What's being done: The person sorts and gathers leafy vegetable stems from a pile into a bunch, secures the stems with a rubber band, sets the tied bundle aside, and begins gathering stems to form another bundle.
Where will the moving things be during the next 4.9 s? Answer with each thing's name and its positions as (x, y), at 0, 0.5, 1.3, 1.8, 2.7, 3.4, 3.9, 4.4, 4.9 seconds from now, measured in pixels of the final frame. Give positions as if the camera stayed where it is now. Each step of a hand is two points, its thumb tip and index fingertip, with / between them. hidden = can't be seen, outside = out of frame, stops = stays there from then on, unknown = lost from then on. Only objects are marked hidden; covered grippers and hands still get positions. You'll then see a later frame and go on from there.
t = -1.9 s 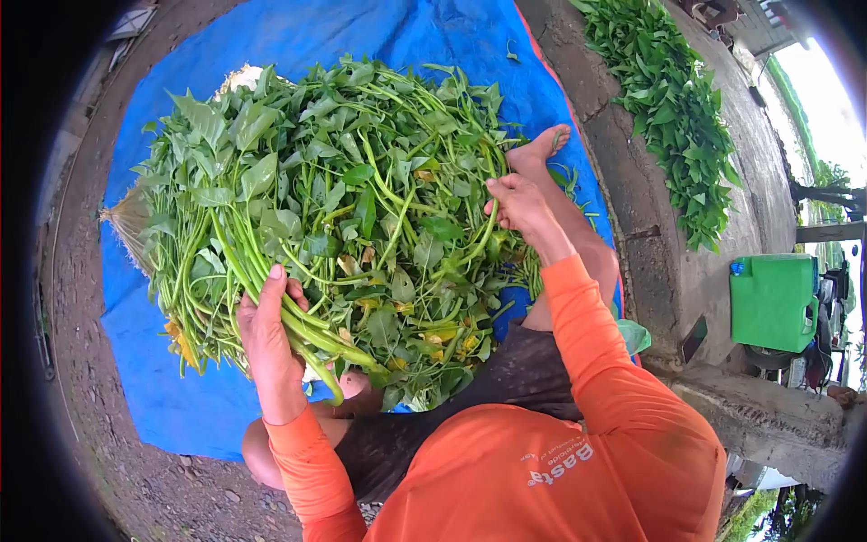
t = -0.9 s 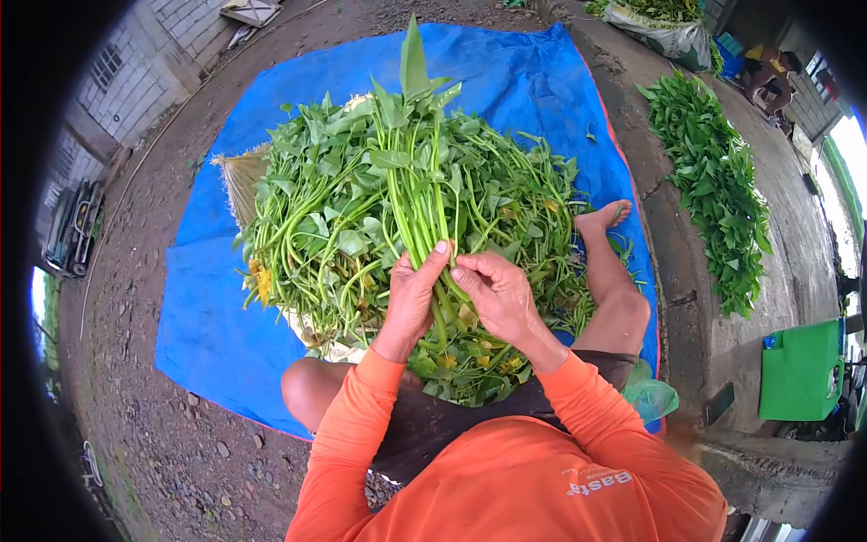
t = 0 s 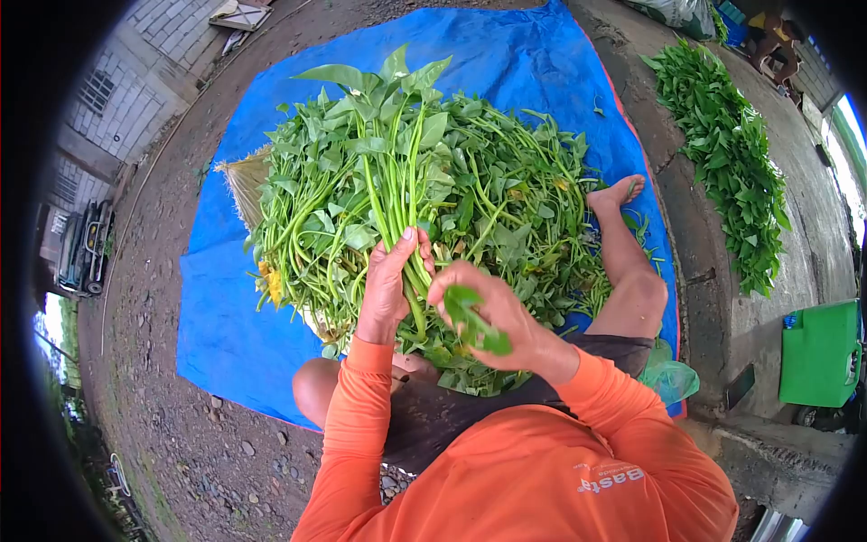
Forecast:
bunch of leafy green stems: (397, 201) (412, 197) (417, 200) (398, 216) (350, 221) (369, 219) (359, 198) (375, 185) (361, 208)
left hand: (408, 230)/(422, 236) (427, 239)/(440, 239) (420, 242)/(435, 250) (402, 235)/(416, 246) (365, 220)/(378, 226) (351, 217)/(366, 225) (358, 210)/(364, 222) (381, 203)/(387, 215) (391, 219)/(389, 223)
right hand: (448, 308)/(435, 301) (433, 231)/(434, 239) (453, 221)/(451, 199) (484, 185)/(477, 195) (456, 272)/(458, 286) (423, 327)/(418, 331) (585, 194)/(585, 196) (562, 170)/(567, 173) (548, 220)/(551, 213)

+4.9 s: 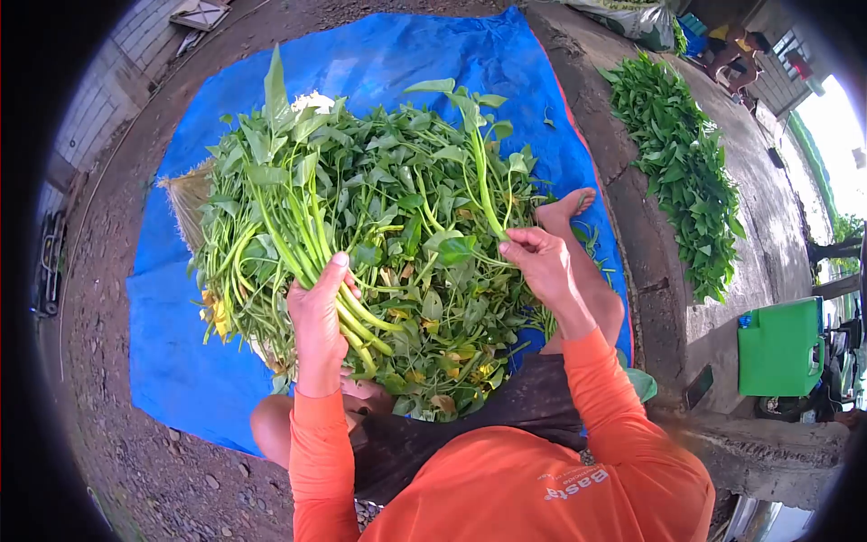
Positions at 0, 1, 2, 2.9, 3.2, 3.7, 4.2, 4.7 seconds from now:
bunch of leafy green stems: (305, 244) (334, 257) (307, 243) (307, 221) (305, 236) (322, 251) (351, 240) (378, 266)
curved leafy green stem: hidden hidden hidden (522, 174) (548, 156) (483, 212) (393, 229) hidden
left hand: (338, 256)/(336, 260) (370, 269)/(372, 274) (297, 268)/(314, 279) (328, 250)/(329, 252) (329, 259)/(328, 261) (361, 276)/(356, 272) (386, 281)/(385, 281) (407, 311)/(405, 295)
right hand: (502, 247)/(504, 238) (442, 329)/(445, 313) (425, 379)/(396, 372) (502, 169)/(506, 170) (535, 114)/(532, 120) (485, 219)/(484, 184) (397, 243)/(406, 212) (414, 296)/(362, 254)

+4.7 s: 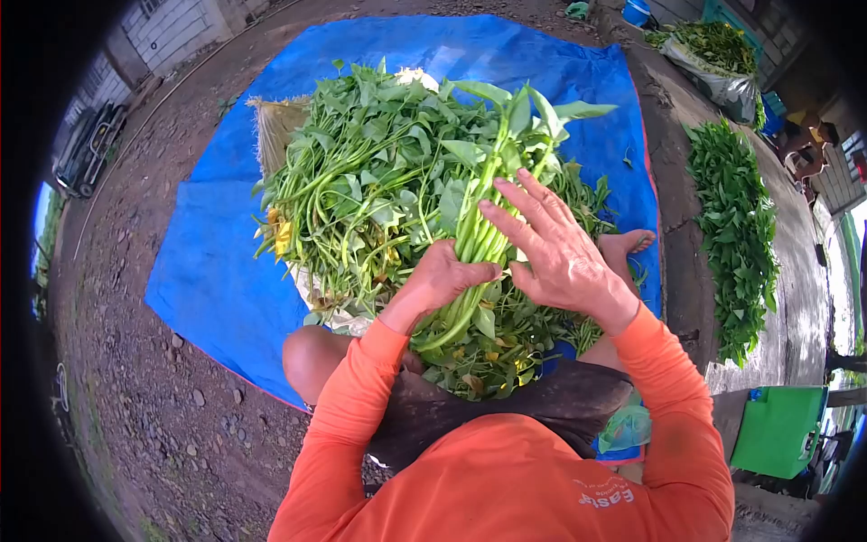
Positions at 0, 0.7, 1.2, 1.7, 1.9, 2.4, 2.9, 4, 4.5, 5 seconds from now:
bunch of leafy green stems: (484, 224) (555, 228) (445, 226) (463, 233) (449, 224) (427, 217) (428, 219) (436, 247) (435, 247) (420, 236)
long curved leafy stem: hidden hidden hidden hidden hidden (563, 184) (606, 155) (485, 252) hidden hidden
left hand: (498, 269)/(497, 257) (536, 298)/(504, 241) (472, 249)/(467, 266) (485, 259)/(476, 275) (470, 252)/(460, 271) (449, 244)/(436, 248) (453, 247)/(446, 258) (453, 256)/(454, 280) (459, 263)/(462, 273) (447, 251)/(447, 259)
right hand: (515, 254)/(493, 200) (536, 234)/(526, 227) (506, 328)/(513, 313) (515, 335)/(517, 329) (493, 328)/(485, 323) (560, 189)/(564, 193) (607, 157)/(603, 154) (494, 266)/(493, 252) (483, 278)/(478, 274) (524, 311)/(521, 311)

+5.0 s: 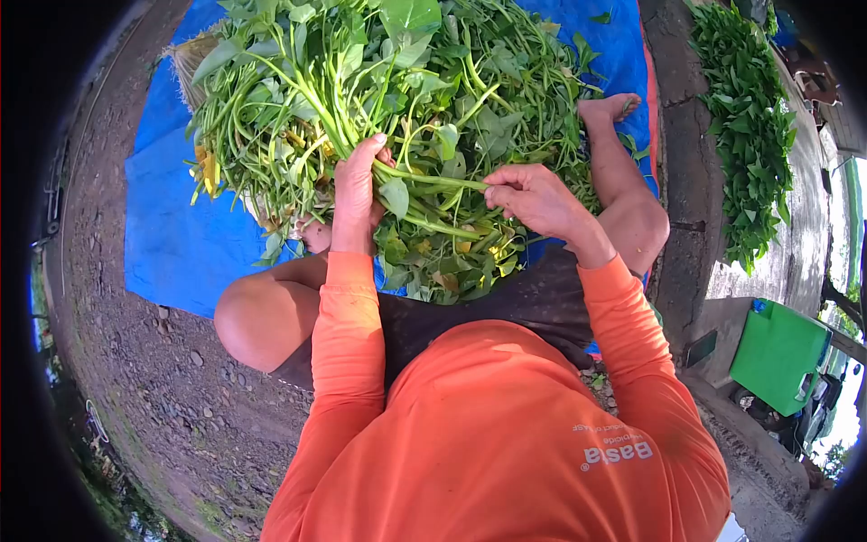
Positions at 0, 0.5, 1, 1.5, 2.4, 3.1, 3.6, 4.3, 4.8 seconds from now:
bunch of leafy green stems: (341, 125) (313, 133) (296, 130) (325, 89) (282, 118) (219, 179) (291, 138) (320, 139) (354, 143)
green stem with a yellow leaf: hidden hidden hidden hidden outside (531, 67) (561, 30) (611, 8) (446, 21)
left hand: (378, 134)/(382, 145) (348, 134)/(353, 138) (320, 128)/(321, 141) (354, 106)/(352, 125) (317, 125)/(324, 140) (250, 170)/(260, 176) (322, 146)/(330, 154) (353, 151)/(359, 157) (390, 158)/(397, 161)
right hand: (489, 197)/(487, 196) (482, 215)/(499, 218) (479, 239)/(478, 225) (523, 60)/(550, 39) outside (543, 68)/(540, 67) (554, 18)/(552, 20) (621, 7)/(612, 24) (468, 61)/(478, 50)

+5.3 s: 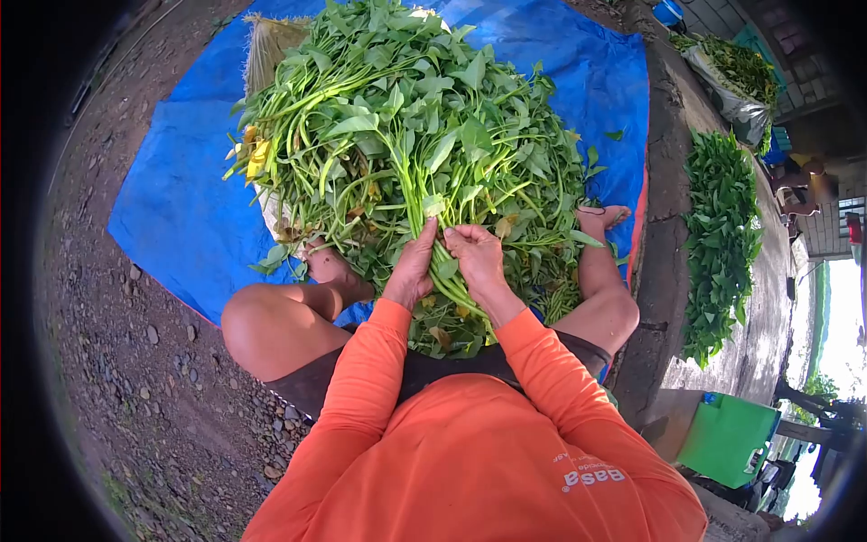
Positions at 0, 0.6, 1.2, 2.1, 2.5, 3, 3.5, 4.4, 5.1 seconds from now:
bunch of leafy green stems: (423, 203) (417, 205) (441, 188) (436, 192) (433, 184) (403, 176) (381, 173) (396, 184) (386, 174)
left hand: (433, 216)/(447, 227) (439, 225)/(437, 232) (458, 235)/(452, 225) (453, 247)/(440, 230) (447, 236)/(439, 222) (428, 198)/(420, 205) (407, 188)/(399, 198) (419, 192)/(409, 211) (395, 184)/(390, 193)
right hand: (446, 231)/(445, 232) (436, 251)/(439, 250) (501, 160)/(493, 172) (492, 260)/(494, 252) (495, 246)/(483, 238) (464, 300)/(470, 292) (485, 297)/(471, 299) (454, 291)/(449, 273) (506, 327)/(507, 319)

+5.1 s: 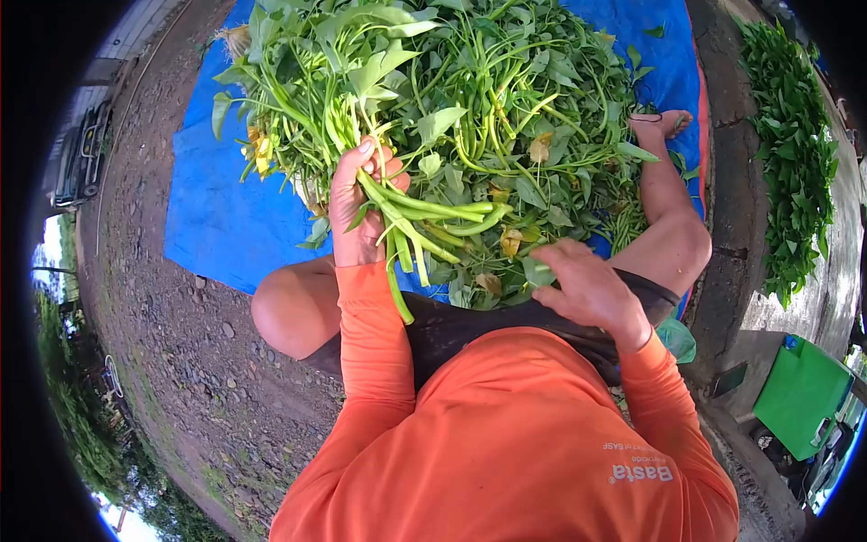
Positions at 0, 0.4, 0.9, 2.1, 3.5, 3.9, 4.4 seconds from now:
bunch of leafy green stems: (352, 135) (380, 135) (379, 136) (364, 141) (371, 146) (384, 143) (392, 148)
branching leafy green stem: hidden hidden hidden hidden (470, 155) (593, 104) (556, 137)
left hand: (366, 142)/(364, 154) (381, 150)/(396, 153) (413, 136)/(412, 152) (405, 141)/(401, 150) (406, 155)/(406, 169) (416, 154)/(417, 168) (431, 163)/(432, 176)
right hand: (540, 274)/(542, 263) (482, 256)/(464, 252) (535, 217)/(534, 198) (513, 197)/(525, 203) (493, 164)/(486, 172) (591, 165)/(593, 177) (577, 219)/(575, 195)

